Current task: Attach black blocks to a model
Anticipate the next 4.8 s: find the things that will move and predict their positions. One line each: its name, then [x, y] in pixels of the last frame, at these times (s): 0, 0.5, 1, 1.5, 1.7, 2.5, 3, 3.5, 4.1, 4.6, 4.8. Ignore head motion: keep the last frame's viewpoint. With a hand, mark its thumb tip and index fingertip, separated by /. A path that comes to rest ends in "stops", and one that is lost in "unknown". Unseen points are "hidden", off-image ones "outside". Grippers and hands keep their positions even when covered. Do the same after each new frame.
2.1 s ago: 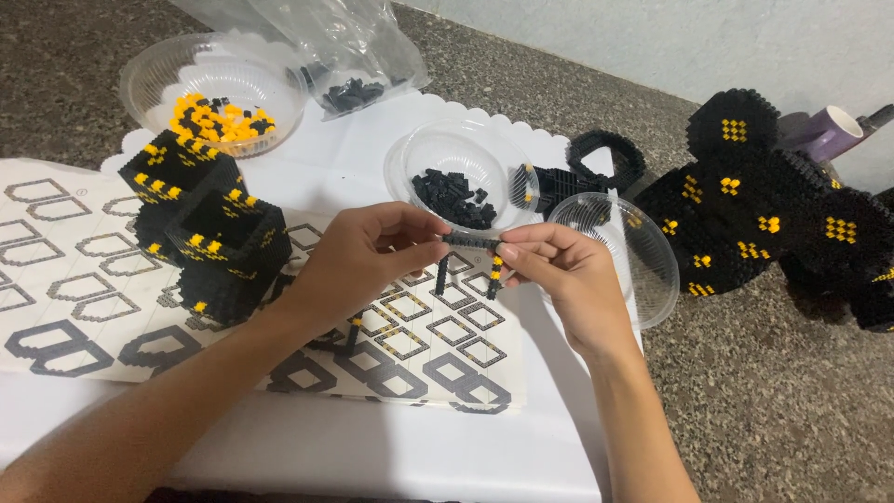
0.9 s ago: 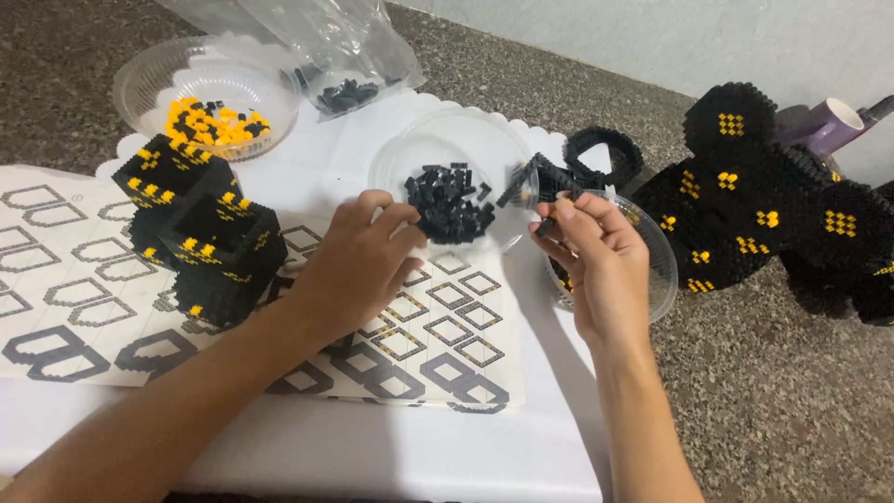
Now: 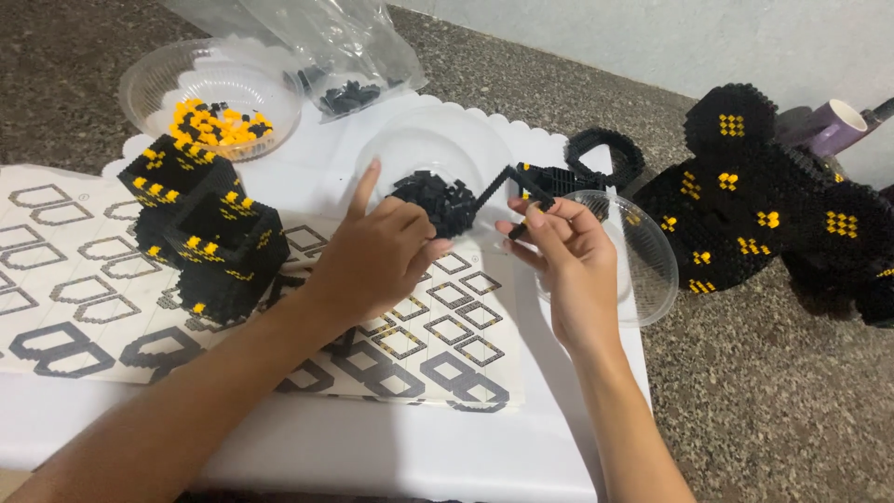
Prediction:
black and yellow block frame: [514, 197] [515, 209] [518, 204] [515, 202] [503, 212] [478, 214] [465, 216] stops
tiny black block: hidden hidden hidden [438, 206] [453, 223] [458, 244] hidden hidden hidden hidden hidden
left hand: [450, 244]/[428, 239] [419, 243]/[450, 216] [412, 248]/[452, 209] [436, 215]/[443, 204] [439, 225]/[450, 216] [454, 252]/[459, 237] [457, 259]/[461, 246] [455, 258]/[458, 248] [464, 263]/[459, 253] stops
right hand: [532, 214]/[532, 208] [534, 210]/[527, 206] [543, 212]/[535, 206] [548, 213]/[537, 211] [530, 221]/[520, 220] [499, 236]/[490, 222] [493, 242]/[483, 236] [490, 247]/[482, 241] stops

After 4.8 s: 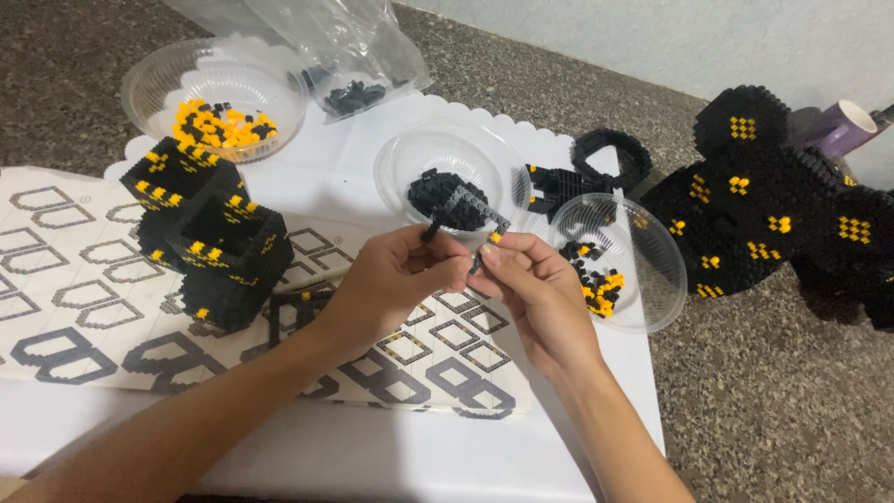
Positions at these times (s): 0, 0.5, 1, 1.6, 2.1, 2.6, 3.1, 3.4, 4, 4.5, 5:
left hand: [468, 271]/[462, 260] [465, 274]/[461, 261] [467, 270]/[462, 258] [474, 266]/[464, 247] [467, 260]/[458, 244] [466, 257]/[457, 240] [470, 260]/[464, 243] [466, 259]/[472, 265] [465, 258]/[465, 270] [465, 260]/[464, 267] [468, 256]/[470, 245]

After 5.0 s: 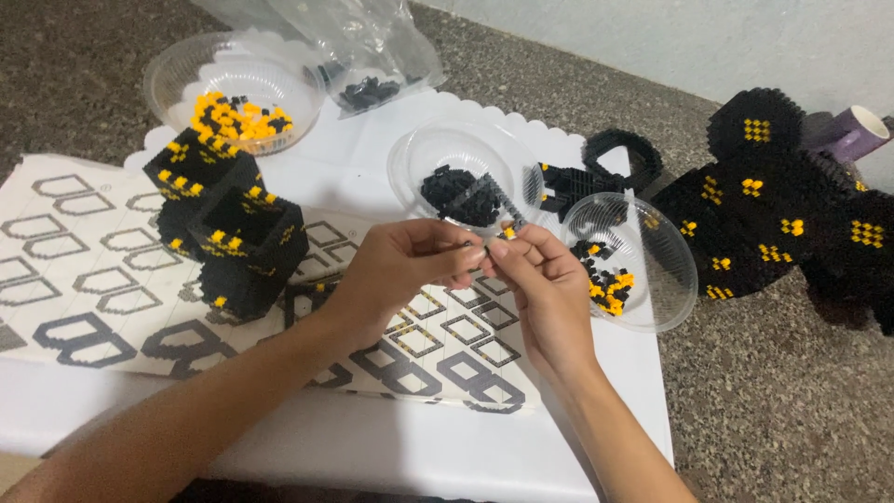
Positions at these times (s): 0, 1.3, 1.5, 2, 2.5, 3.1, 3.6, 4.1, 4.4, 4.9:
black and yellow block frame: [483, 215] [487, 223] [471, 240] [463, 289] [465, 293] [470, 280] stops
small white plastic hammer: [339, 270] [339, 270] [339, 270] [339, 270] [413, 253] [456, 283] [453, 280] [463, 298] [462, 267] [455, 278]
left hand: [480, 254]/[483, 243] [468, 258]/[472, 245] [449, 260]/[454, 254] [448, 281]/[449, 281] [405, 262]/[401, 235] [441, 270]/[440, 287] [438, 269]/[439, 281] [441, 291]/[438, 308] [444, 258]/[446, 274] [432, 265]/[425, 287]
right hand: [500, 245]/[504, 235] [485, 267]/[493, 255] [507, 244]/[518, 213] [500, 262]/[500, 238] [477, 315]/[470, 263] [490, 301]/[468, 256] [466, 307]/[451, 269] [479, 309]/[456, 249] [480, 309]/[460, 257] [472, 308]/[457, 252]

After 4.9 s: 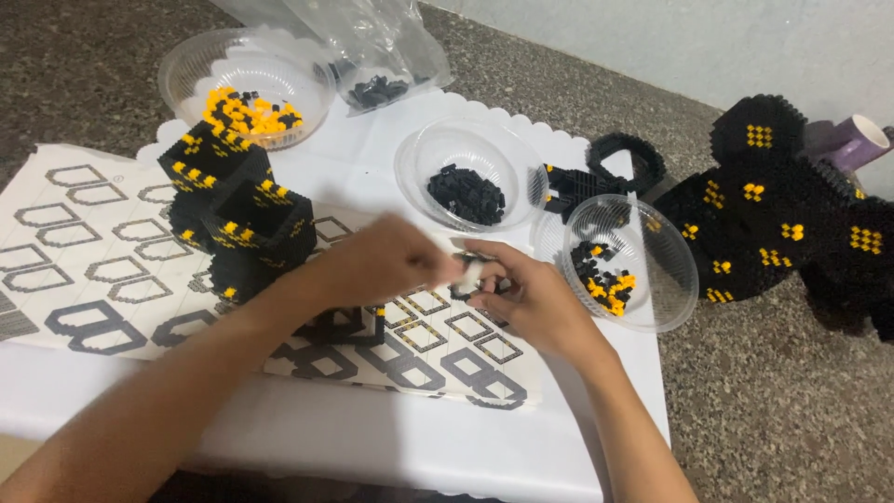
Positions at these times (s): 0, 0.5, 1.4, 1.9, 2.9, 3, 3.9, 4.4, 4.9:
black and yellow block frame: [478, 277] [477, 279] [477, 276] [477, 277] [468, 274] [466, 275] [498, 243] [520, 242] [490, 258]
left hand: [443, 264]/[436, 285] [443, 274]/[453, 282] [441, 276]/[451, 280] [450, 272]/[457, 279] [447, 225]/[450, 225] [452, 239]/[455, 242] [459, 233]/[471, 221] [431, 245]/[429, 239] [467, 246]/[472, 242]
right hand: [481, 307]/[467, 252] [482, 308]/[464, 255] [479, 305]/[461, 256] [480, 302]/[462, 259] [474, 312]/[456, 253] [471, 309]/[451, 259] [525, 245]/[529, 214] [553, 231]/[548, 219] [517, 248]/[515, 230]

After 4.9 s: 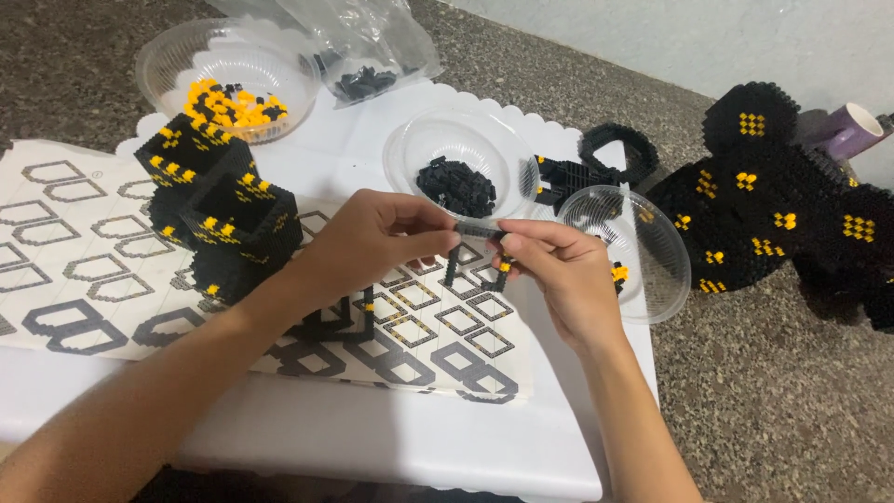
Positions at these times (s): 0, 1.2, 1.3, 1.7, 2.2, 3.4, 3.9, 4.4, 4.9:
black and yellow block frame: [478, 251] [473, 251] [472, 250] [472, 235] [527, 198] [521, 198] [511, 206] [515, 201] [515, 194]
tiny black block: hidden hidden hidden hidden hidden hidden hidden [470, 186] [474, 235]
left hand: [453, 240]/[459, 235] [439, 235]/[446, 220] [439, 234]/[446, 221] [434, 217]/[445, 206] [437, 239]/[447, 225] [484, 264]/[470, 232] [451, 231]/[462, 220] [455, 183]/[462, 182] [462, 241]/[475, 226]
right hand: [505, 242]/[503, 223] [507, 248]/[503, 232] [508, 249]/[504, 233] [500, 262]/[499, 211] [549, 225]/[557, 194] [536, 221]/[545, 204] [522, 227]/[530, 211] [536, 221]/[540, 207] [535, 224]/[533, 204]

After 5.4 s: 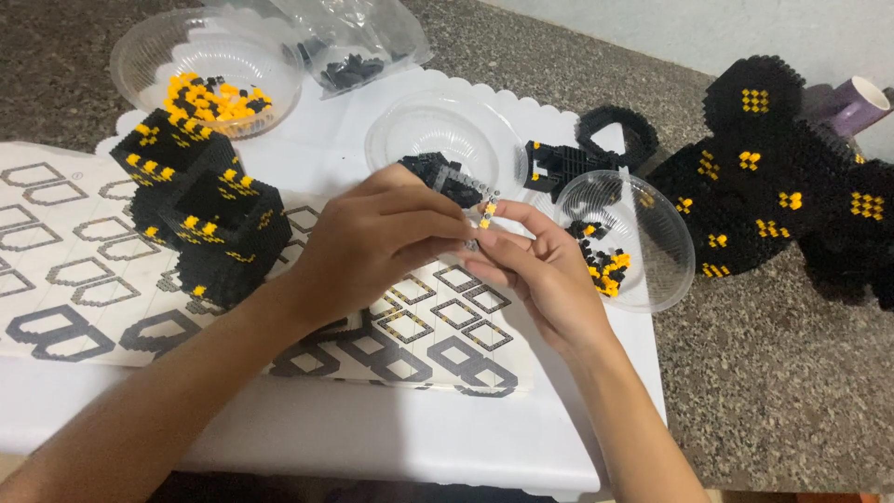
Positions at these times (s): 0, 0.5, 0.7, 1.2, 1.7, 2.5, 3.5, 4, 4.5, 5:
black and yellow block frame: [465, 207] [464, 208] [465, 208] [465, 208] [464, 210] [465, 211] [464, 228] [464, 222] [467, 223] [475, 229]
left hand: [459, 238]/[469, 229] [454, 243]/[458, 242] [453, 246]/[455, 246] [457, 247]/[455, 247] [456, 248]/[455, 246] [458, 251]/[458, 248] [463, 257]/[459, 259] [458, 258]/[451, 268] stops
right hand: [488, 240]/[482, 212] [491, 240]/[482, 213] [492, 240]/[481, 212] [489, 242]/[481, 213] [492, 243]/[482, 216] [493, 242]/[483, 213] [477, 265]/[476, 223] [473, 270]/[471, 227] [474, 271]/[473, 227] [477, 282]/[479, 232]

